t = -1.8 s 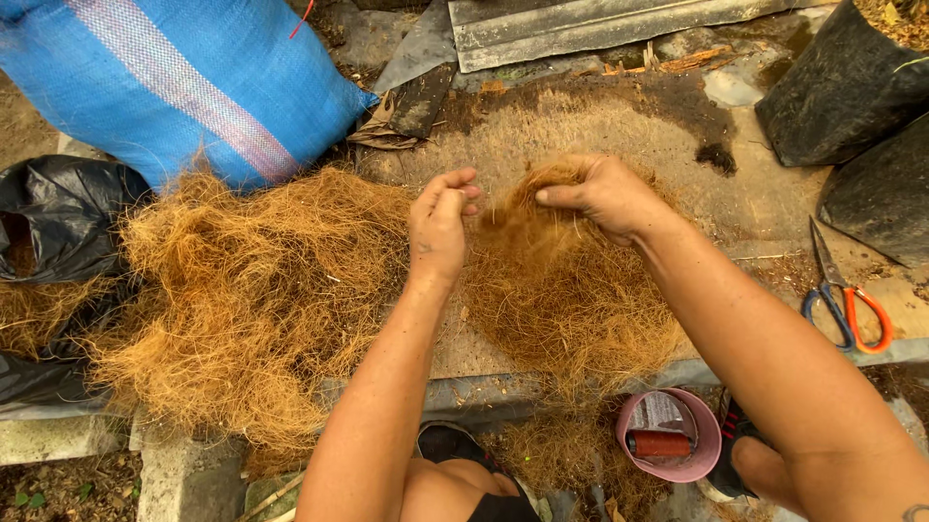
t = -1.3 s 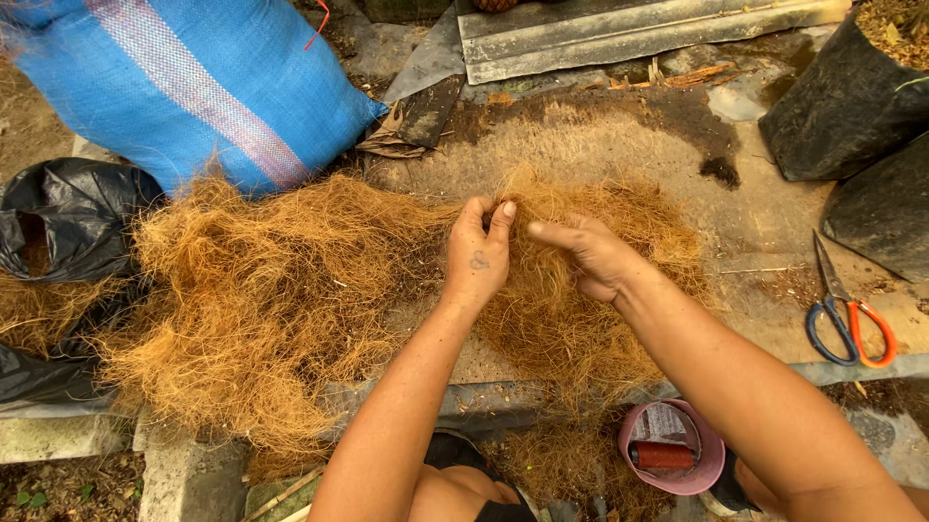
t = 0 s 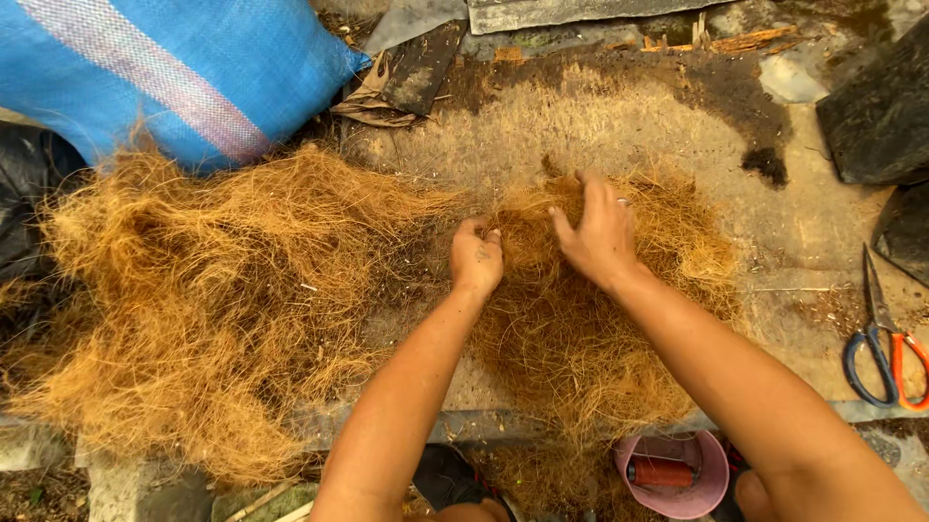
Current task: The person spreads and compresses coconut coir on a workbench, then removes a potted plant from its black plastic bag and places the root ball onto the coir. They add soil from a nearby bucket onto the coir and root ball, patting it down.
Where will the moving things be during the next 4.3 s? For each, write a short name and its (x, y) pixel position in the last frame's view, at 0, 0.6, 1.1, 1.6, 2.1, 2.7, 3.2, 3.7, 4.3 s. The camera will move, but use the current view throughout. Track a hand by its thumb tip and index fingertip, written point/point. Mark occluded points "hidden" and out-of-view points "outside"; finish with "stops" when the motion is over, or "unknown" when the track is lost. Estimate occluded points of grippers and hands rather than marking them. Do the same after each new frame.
left hand: (496, 232)/(485, 220) (491, 235)/(472, 225) (486, 241)/(466, 219) (485, 232)/(455, 212) (564, 306)/(528, 250) (558, 307)/(525, 240) (566, 348)/(545, 256) (291, 216)/(274, 183) (297, 229)/(302, 212)
right hand: (555, 212)/(583, 173) (507, 292)/(496, 236) (544, 266)/(533, 234) (540, 290)/(522, 242) (516, 274)/(506, 224) (613, 221)/(614, 179) (612, 283)/(612, 208) unknown

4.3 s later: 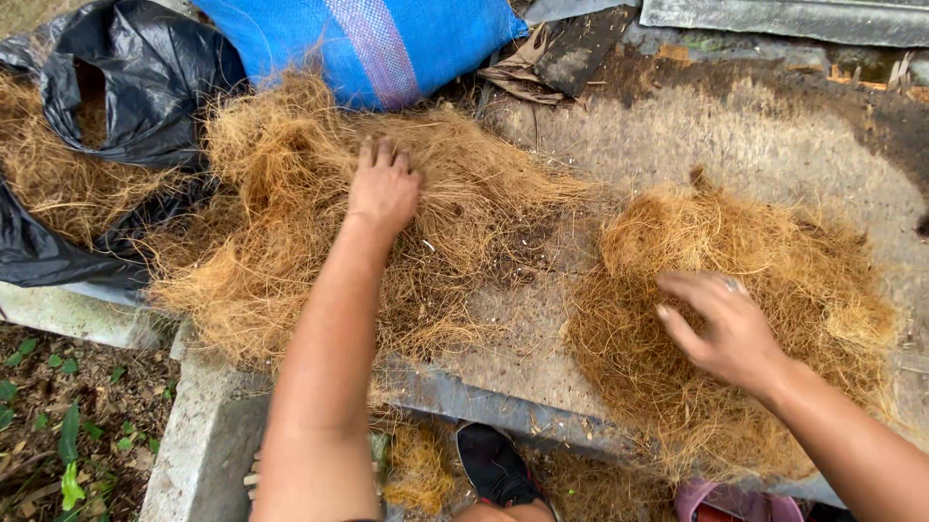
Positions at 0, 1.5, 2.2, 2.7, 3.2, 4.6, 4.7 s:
handful of brown coconut coir: hidden hidden (474, 223) (464, 225) (446, 228) (630, 273) (629, 277)
left hand: (409, 184)/(414, 168) (488, 205)/(448, 154) (439, 170)/(454, 159) (423, 182)/(434, 169) (336, 167)/(368, 176) (637, 284)/(612, 255) (629, 300)/(607, 271)

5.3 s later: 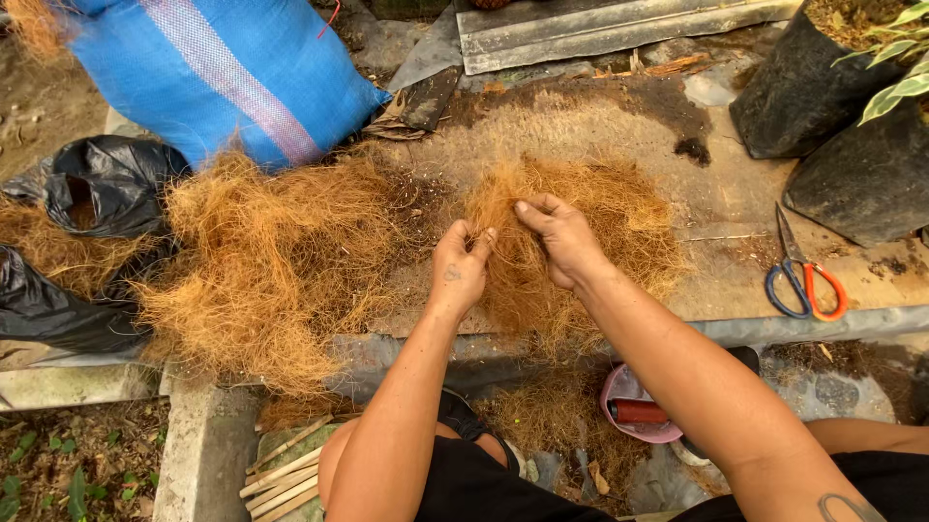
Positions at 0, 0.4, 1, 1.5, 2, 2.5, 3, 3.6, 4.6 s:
handful of brown coconut coir: (508, 239) (520, 239) (530, 257) (521, 237) (531, 223) (501, 181) (510, 226) (507, 204) (497, 258)
left hand: (491, 234)/(490, 239) (489, 225)/(485, 227) (508, 225)/(506, 238) (497, 217)/(480, 202) (537, 246)/(520, 225) (498, 185)/(488, 166) (487, 218)/(470, 208) (491, 187)/(448, 176) (482, 252)/(456, 240)
right hand: (524, 206)/(518, 207) (547, 194)/(537, 198) (538, 197)/(535, 198) (538, 225)/(534, 218) (554, 196)/(548, 195) (520, 172)/(518, 165) (537, 228)/(532, 225) (522, 222)/(515, 212) (508, 295)/(530, 289)

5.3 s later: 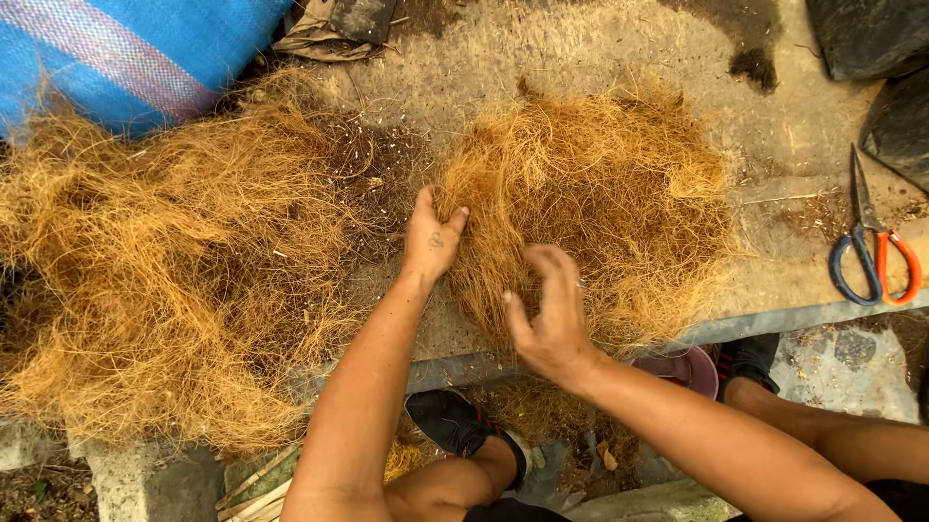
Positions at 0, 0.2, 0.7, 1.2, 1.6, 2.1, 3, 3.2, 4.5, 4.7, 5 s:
left hand: (465, 209)/(433, 183) (470, 215)/(430, 185) (478, 194)/(445, 197) (464, 188)/(446, 200) (445, 188)/(435, 198) (460, 189)/(418, 127) (537, 234)/(514, 178) (540, 234)/(515, 176) (544, 245)/(520, 181) (529, 230)/(498, 174) (544, 264)/(514, 188)
right hand: (510, 288)/(525, 247) (480, 257)/(482, 214) (481, 300)/(476, 221) (513, 353)/(487, 319) (526, 356)/(488, 325) (522, 378)/(497, 325) (606, 295)/(607, 294) (599, 415)/(600, 403) (541, 105)/(530, 78) (536, 196)/(522, 163) (517, 213)/(506, 155)

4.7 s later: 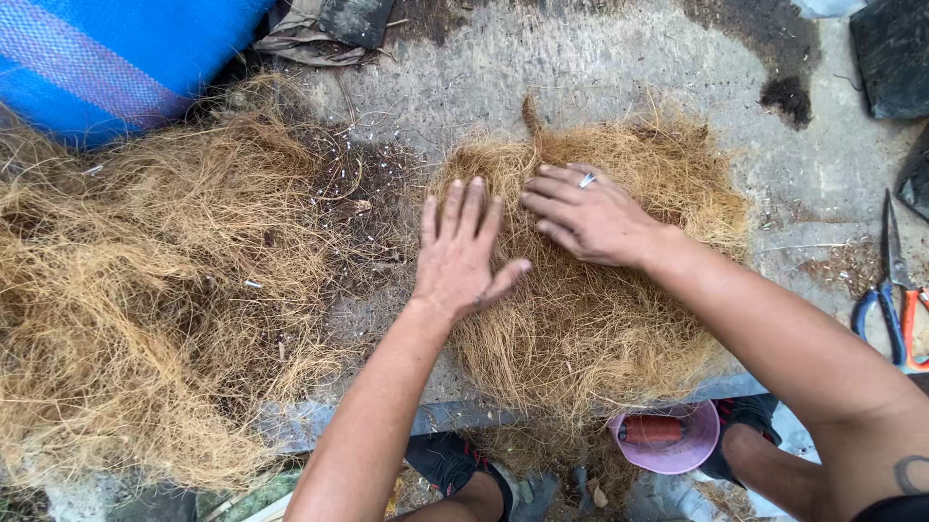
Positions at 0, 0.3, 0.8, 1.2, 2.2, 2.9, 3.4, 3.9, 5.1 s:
left hand: (529, 258)/(499, 194) (543, 296)/(515, 209) (578, 287)/(546, 209) (570, 317)/(545, 228) (556, 317)/(534, 234) (584, 332)/(568, 250) (582, 330)/(565, 241) (261, 235)/(220, 183) (223, 341)/(219, 298)
right hand: (538, 221)/(526, 183) (517, 238)/(508, 173) (588, 203)/(578, 163) (569, 224)/(567, 169) (625, 322)/(626, 253) (603, 365)/(592, 304) (586, 331)/(587, 261) (664, 314)/(662, 289) (297, 307)/(262, 302)

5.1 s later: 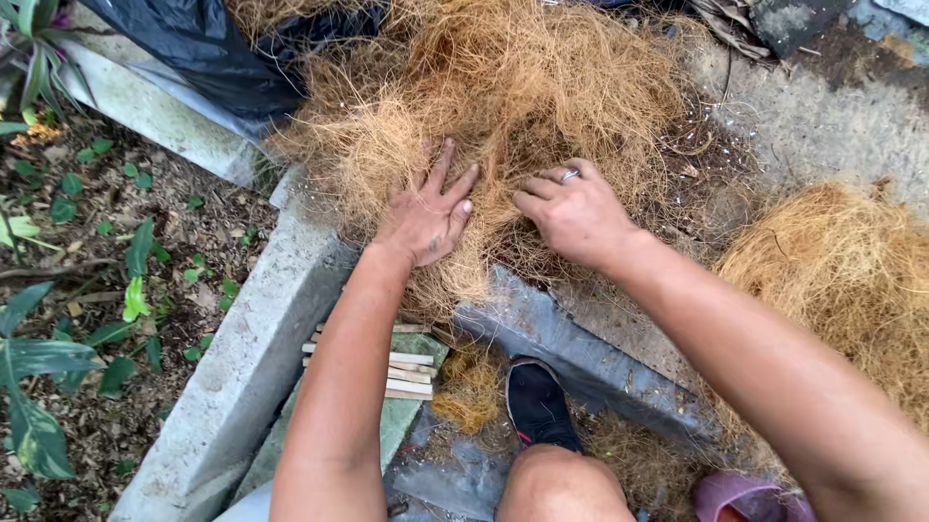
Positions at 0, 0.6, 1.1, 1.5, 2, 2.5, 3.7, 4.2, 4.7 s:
handful of brown coconut coir: hidden hidden hidden hidden hidden (554, 93) hidden (918, 249) (885, 281)
left hand: (470, 199)/(477, 165) (485, 208)/(479, 168) (498, 208)/(558, 169) (517, 228)/(529, 169) (559, 181)/(537, 141) (618, 212)/(617, 143) (804, 131)/(722, 83) (909, 220)/(848, 204) (893, 253)/(866, 230)
right hand: (543, 215)/(515, 192) (529, 231)/(521, 217) (578, 191)/(616, 158) (612, 178)/(615, 185) (601, 110)/(630, 72) (575, 88)/(573, 76) unknown

